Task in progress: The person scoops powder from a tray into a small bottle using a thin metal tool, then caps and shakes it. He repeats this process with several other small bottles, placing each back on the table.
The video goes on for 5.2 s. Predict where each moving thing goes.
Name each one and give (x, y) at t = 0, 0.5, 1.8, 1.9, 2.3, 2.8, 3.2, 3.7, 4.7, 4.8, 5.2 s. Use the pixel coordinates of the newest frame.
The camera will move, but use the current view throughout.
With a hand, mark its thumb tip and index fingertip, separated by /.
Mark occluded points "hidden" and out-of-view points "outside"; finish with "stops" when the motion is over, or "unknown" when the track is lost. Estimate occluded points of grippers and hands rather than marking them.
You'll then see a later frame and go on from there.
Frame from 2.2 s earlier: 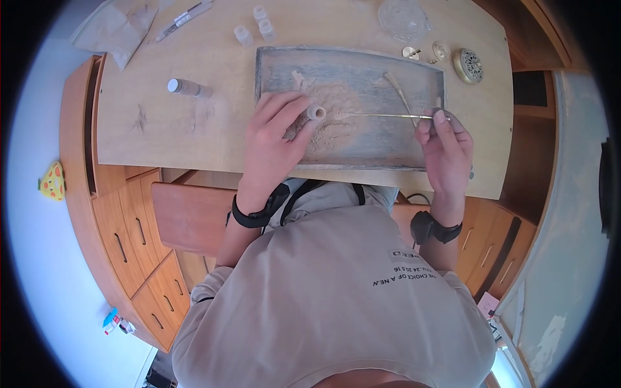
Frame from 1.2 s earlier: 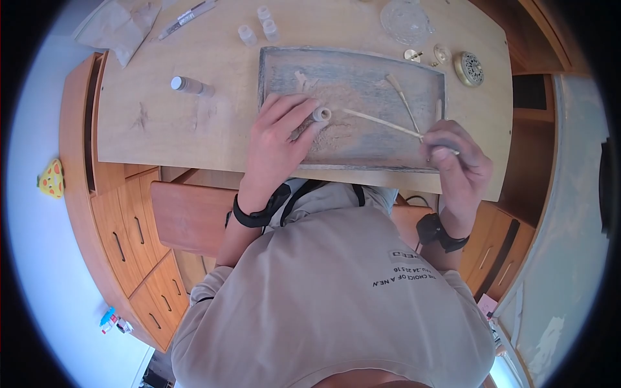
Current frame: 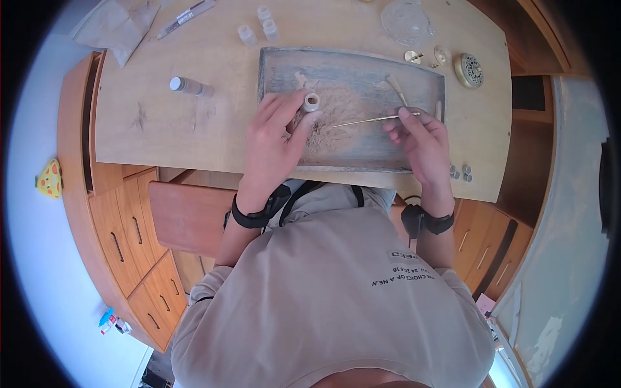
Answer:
small glass bottle: (307, 108) (320, 114) (307, 110) (312, 112) (317, 115) (317, 114) (306, 114) (299, 110) (316, 115) stops
thin brass spoon: (371, 120) (396, 115) (374, 123) (379, 123) (391, 117) (376, 135) (374, 123) (398, 117) (396, 118) (393, 117) (374, 132)
left hand: (314, 117)/(309, 96) (316, 123)/(321, 101) (313, 119)/(307, 98) (313, 120)/(309, 97) (311, 123)/(313, 101) (315, 124)/(312, 102) (315, 121)/(307, 102) (310, 117)/(300, 103) (313, 122)/(313, 102) stops
right hand: (405, 112)/(391, 112) (443, 114)/(427, 108) (410, 113)/(394, 114) (420, 114)/(403, 114) (440, 117)/(423, 111) (400, 153)/(392, 139) (405, 146)/(396, 131) (421, 125)/(410, 116) (445, 119)/(427, 113) (441, 118)/(423, 112) (398, 147)/(392, 133)

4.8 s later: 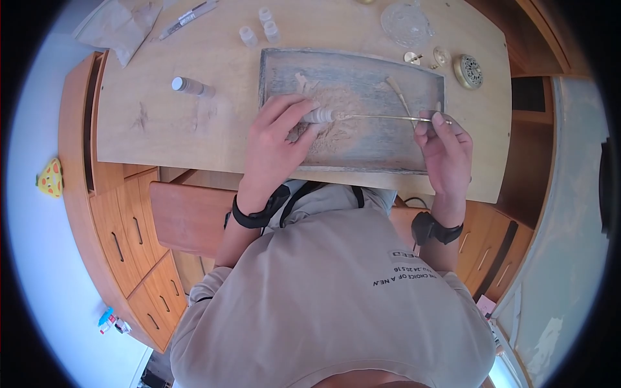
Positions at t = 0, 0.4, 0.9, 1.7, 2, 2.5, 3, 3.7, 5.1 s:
thin brass spoon: (392, 117) (374, 132) (378, 137) (392, 119) (380, 120) (395, 118) (369, 131) (369, 142) (382, 120)
right hand: (440, 118)/(422, 112) (397, 146)/(391, 133) (409, 130)/(399, 130) (437, 119)/(422, 114) (404, 130)/(397, 120) (416, 145)/(414, 130) (397, 158)/(393, 144) (386, 158)/(384, 145) (425, 112)/(409, 111)

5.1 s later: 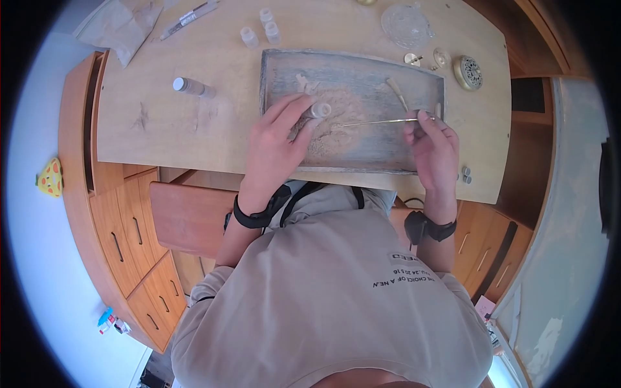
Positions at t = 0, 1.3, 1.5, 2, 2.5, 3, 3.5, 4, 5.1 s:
thin brass spoon: (382, 121) (376, 135) (383, 127) (377, 127) (373, 129) (386, 122) (391, 124) (382, 133) (381, 134)
right hand: (425, 113)/(409, 113) (401, 157)/(397, 144) (425, 151)/(419, 137) (413, 147)/(407, 133) (414, 151)/(407, 138) (413, 150)/(407, 134) (431, 138)/(419, 129) (424, 125)/(408, 123) (406, 152)/(403, 139)

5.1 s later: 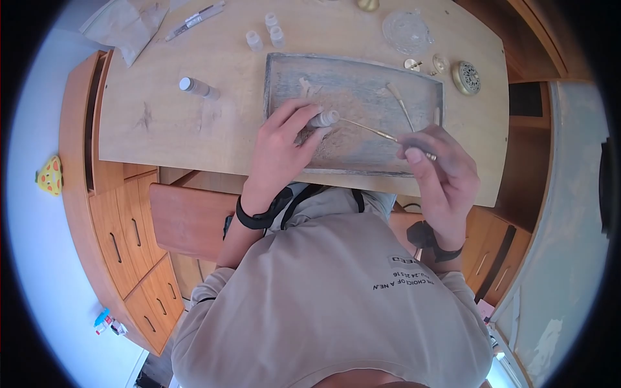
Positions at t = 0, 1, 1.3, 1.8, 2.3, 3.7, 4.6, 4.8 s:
small glass bottle: (324, 119) (315, 117) (314, 116) (316, 118) (319, 118) (320, 119) (332, 124) (346, 135)
thin brass spoon: (383, 135) (385, 137) (374, 135) (388, 127) (382, 127) (425, 139) (425, 151) (425, 151)
small silver screw cap: (466, 183) (466, 183) (466, 183) (466, 183) (466, 183) (466, 183) (478, 189) (469, 186)
left hand: (323, 129)/(319, 108) (319, 125)/(315, 104) (318, 124)/(314, 104) (318, 126)/(315, 105) (317, 127)/(315, 105) (325, 131)/(320, 110) (335, 137)/(330, 116) (349, 144)/(347, 127)
right hand: (406, 152)/(403, 139) (405, 166)/(403, 150) (405, 164)/(402, 147) (441, 140)/(423, 128) (430, 135)/(413, 126) (443, 174)/(448, 163) (471, 191)/(479, 186) (465, 188)/(473, 179)

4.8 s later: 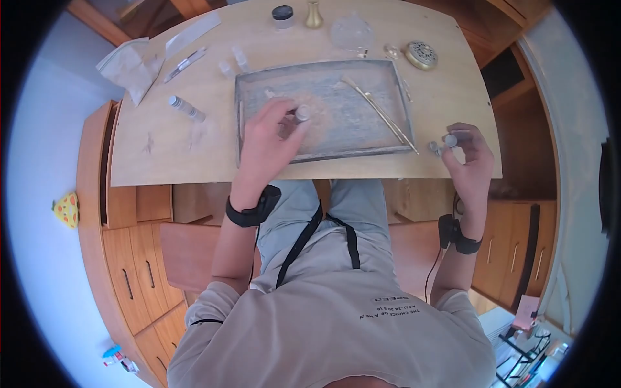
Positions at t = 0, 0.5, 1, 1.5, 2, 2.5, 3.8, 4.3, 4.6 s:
small glass bottle: (299, 115) (302, 105) (307, 102) stops
small silver screw cap: (450, 141) (319, 84) (315, 84) stops
left hand: (304, 124)/(297, 108) (309, 114)/(300, 97) (313, 110)/(306, 95) (310, 109)/(301, 91) (308, 110)/(296, 93) (310, 113)/(300, 96) (305, 110)/(295, 89) (305, 113)/(298, 85) (307, 110)/(297, 83)
right hand: (446, 144)/(451, 133) (330, 94)/(318, 74) (326, 91)/(316, 77) (319, 91)/(319, 81) (308, 88)/(325, 89) (317, 96)/(317, 85) (322, 97)/(311, 85) (317, 93)/(325, 93) (313, 92)/(324, 88)

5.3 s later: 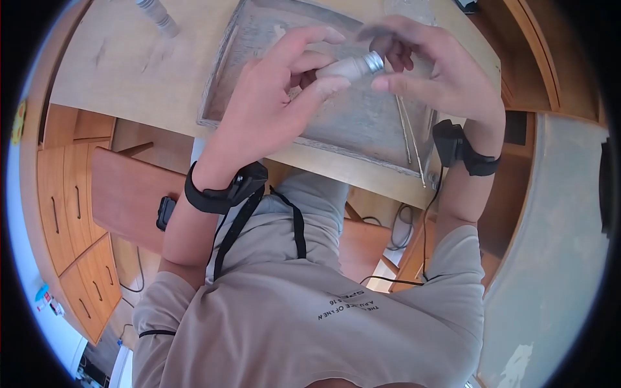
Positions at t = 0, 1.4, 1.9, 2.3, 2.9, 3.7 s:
small glass bottle: (343, 71) (343, 76) (341, 76) (336, 74) (347, 67) (368, 81)
small silver screw cap: (374, 62) (371, 73) (368, 72) (370, 63) (368, 56) (389, 73)
left hand: (337, 82)/(334, 40) (333, 90)/(334, 42) (342, 93)/(334, 44) (337, 91)/(329, 41) (342, 81)/(351, 48) (359, 93)/(394, 68)
right hand: (370, 67)/(371, 54) (366, 64)/(382, 64) (372, 70)/(383, 71) (380, 77)/(378, 63) (377, 78)/(384, 68) (399, 85)/(399, 81)

